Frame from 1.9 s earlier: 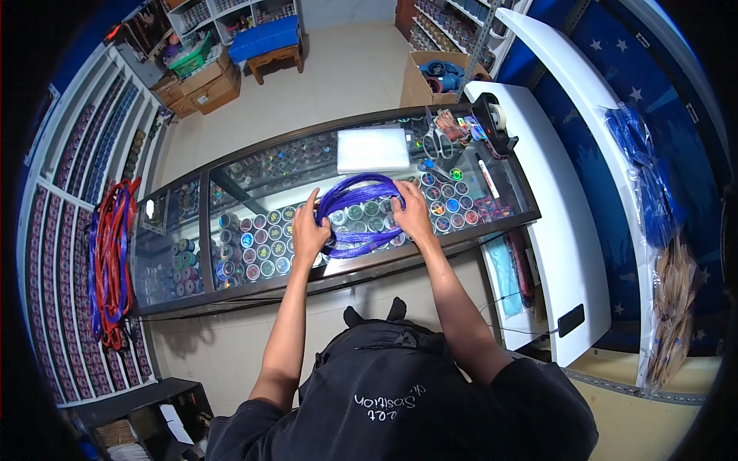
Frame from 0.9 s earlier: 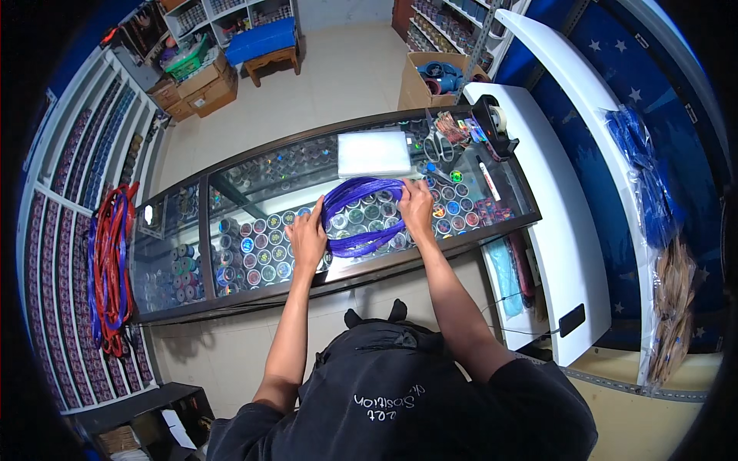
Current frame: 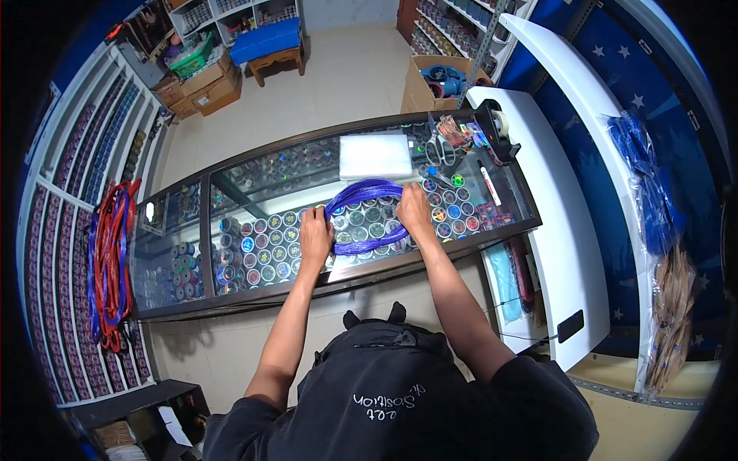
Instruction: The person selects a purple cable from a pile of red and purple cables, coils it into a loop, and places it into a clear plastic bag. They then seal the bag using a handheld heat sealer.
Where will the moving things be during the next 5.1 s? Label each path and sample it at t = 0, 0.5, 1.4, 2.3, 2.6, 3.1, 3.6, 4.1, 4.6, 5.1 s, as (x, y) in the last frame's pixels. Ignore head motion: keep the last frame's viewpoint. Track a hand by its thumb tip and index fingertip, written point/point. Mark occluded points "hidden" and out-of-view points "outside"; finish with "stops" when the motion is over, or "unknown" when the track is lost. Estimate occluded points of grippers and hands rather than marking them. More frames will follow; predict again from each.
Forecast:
left hand: (328, 224)/(321, 208) (326, 219)/(319, 211) (310, 202)/(318, 216) (308, 198)/(308, 213) (312, 200)/(311, 213) (308, 200)/(312, 210) (325, 210)/(321, 201) (335, 216)/(320, 195) (330, 205)/(324, 193) (329, 162)/(330, 156)
right hand: (406, 200)/(406, 189) (408, 194)/(410, 186) (391, 198)/(400, 203) (398, 188)/(405, 198) (398, 182)/(412, 197) (399, 182)/(403, 196) (401, 196)/(400, 187) (400, 197)/(405, 186) (404, 186)/(407, 174) (400, 158)/(402, 143)

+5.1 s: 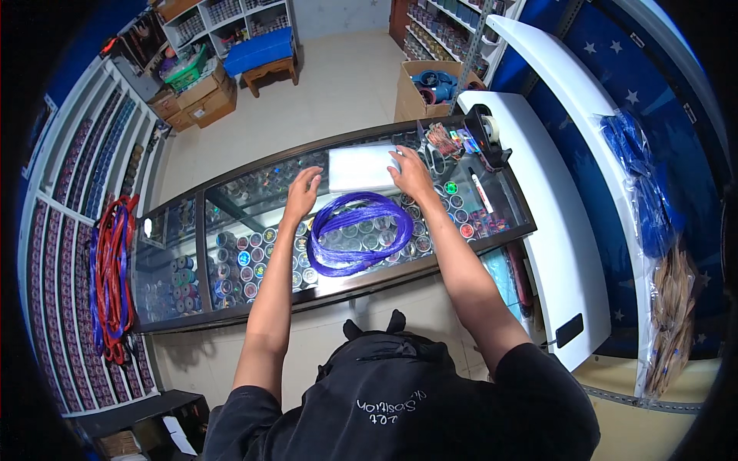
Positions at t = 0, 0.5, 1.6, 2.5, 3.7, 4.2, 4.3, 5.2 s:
clear plastic bag: hidden (363, 170) (363, 170) (356, 137) (339, 156) (328, 151) (325, 149) (293, 158)
left hand: (319, 176)/(320, 170) (342, 173)/(336, 153) (336, 158)/(334, 157) (327, 117)/(325, 117) (304, 128)/(310, 126) (289, 126)/(290, 131) (283, 127)/(284, 133) (264, 145)/(266, 148)
right hand: (390, 170)/(392, 154) (376, 172)/(379, 147) (379, 154)/(381, 151) (377, 116)/(382, 113) (363, 152)/(363, 146) (375, 143)/(374, 142) (375, 136)/(371, 140) (334, 132)/(328, 123)

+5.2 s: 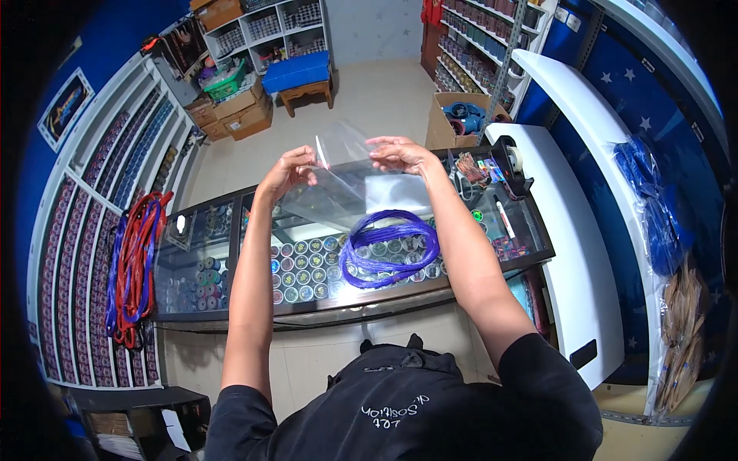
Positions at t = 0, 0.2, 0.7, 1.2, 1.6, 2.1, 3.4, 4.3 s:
clear plastic bag: (337, 173) (342, 184) (354, 185) (320, 204) (330, 210) (321, 203) stops
left hand: (311, 157)/(313, 160) (315, 159)/(315, 164) (307, 217)/(310, 208) (260, 203)/(262, 196) (293, 206)/(290, 198) (318, 229)/(313, 224) (324, 230)/(313, 221) (328, 234)/(326, 230)
right hand: (375, 153)/(369, 145) (371, 158)/(365, 156) (395, 148)/(390, 150) (383, 188)/(379, 188) (377, 197)/(375, 195) (364, 196)/(362, 198) (356, 210)/(357, 205) (356, 207)/(356, 199)

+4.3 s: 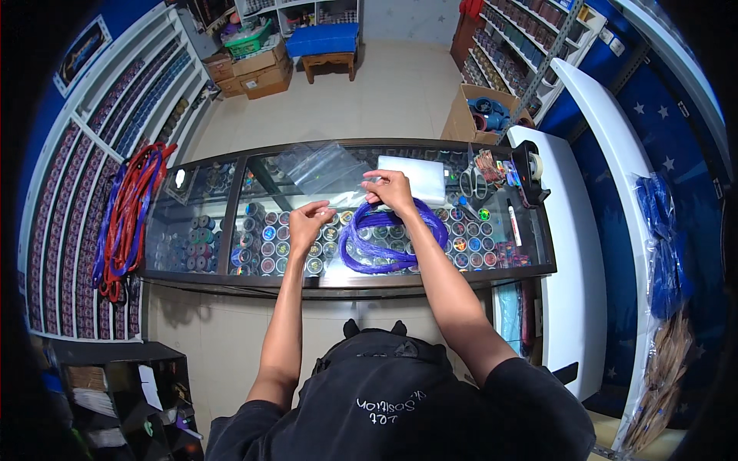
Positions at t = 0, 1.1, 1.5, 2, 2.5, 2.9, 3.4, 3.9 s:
clear plastic bag: (326, 175) (325, 174) (322, 173) (324, 173) (324, 174) (322, 174) (329, 174) (342, 171)
right hand: (364, 186)/(365, 177) (366, 191)/(363, 185) (367, 188)/(366, 184) (367, 192)/(368, 188) (365, 194)/(362, 188) stops

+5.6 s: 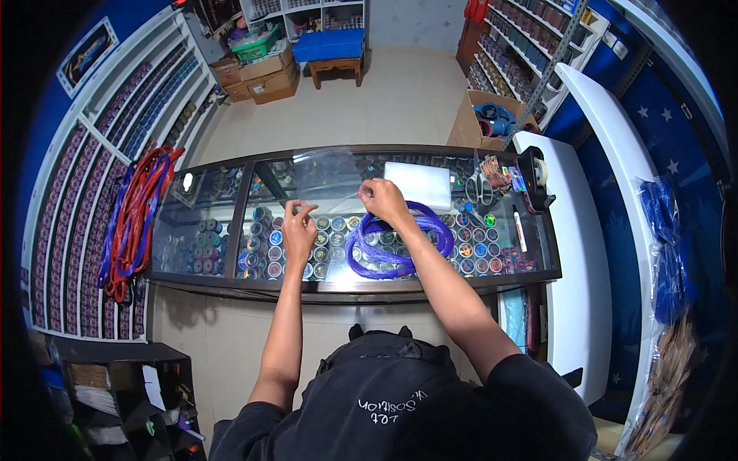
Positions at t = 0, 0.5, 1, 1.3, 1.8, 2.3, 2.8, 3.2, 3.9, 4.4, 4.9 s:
left hand: (308, 219)/(315, 206) (315, 211)/(315, 207) (316, 216)/(318, 210) (309, 213)/(307, 206) (316, 207)/(305, 195) (309, 204)/(311, 192) (303, 216)/(300, 202) (307, 210)/(306, 205) stops
right hand: (362, 194)/(364, 192) (372, 192)/(373, 191) (364, 184)/(365, 180) (360, 186)/(351, 180) (361, 191)/(352, 187) (360, 186)/(360, 179) (347, 185)/(348, 180) (350, 188)/(349, 181) (395, 228)/(382, 203) (392, 227)/(387, 219) (389, 218)/(388, 210)

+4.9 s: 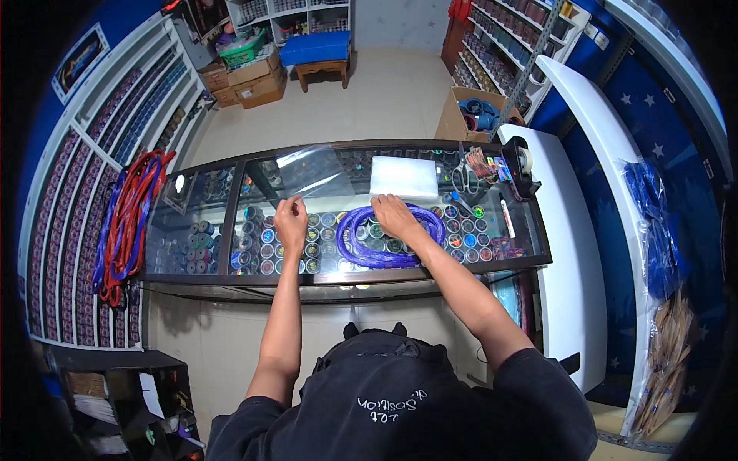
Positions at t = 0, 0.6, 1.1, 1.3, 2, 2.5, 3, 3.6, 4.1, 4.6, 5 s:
coiled purple cable: (390, 235) (389, 235) (385, 235) (383, 234) (377, 233) (370, 235) (361, 231) (356, 230) (354, 224) stops
clear plastic bag: (312, 174) (313, 174) (316, 174) (317, 173) (316, 175) (315, 176) (317, 176) (323, 176) (335, 175) (339, 177) (345, 177)
left hand: (301, 201)/(298, 198) (300, 200)/(299, 196) (306, 198)/(304, 195) (309, 199)/(308, 196) (319, 208)/(317, 203) (323, 212)/(320, 206) (318, 223)/(315, 206) (315, 220)/(313, 212) (331, 217)/(322, 206) stops
right hand: (378, 210)/(377, 203) (382, 217)/(376, 206) (366, 217)/(375, 208) (364, 212)/(371, 205) (366, 198)/(371, 199) (367, 201)/(367, 195) (366, 198)/(368, 196) (365, 193)/(367, 199) (367, 189)/(374, 197) (363, 204)/(368, 198) (364, 204)/(374, 199)

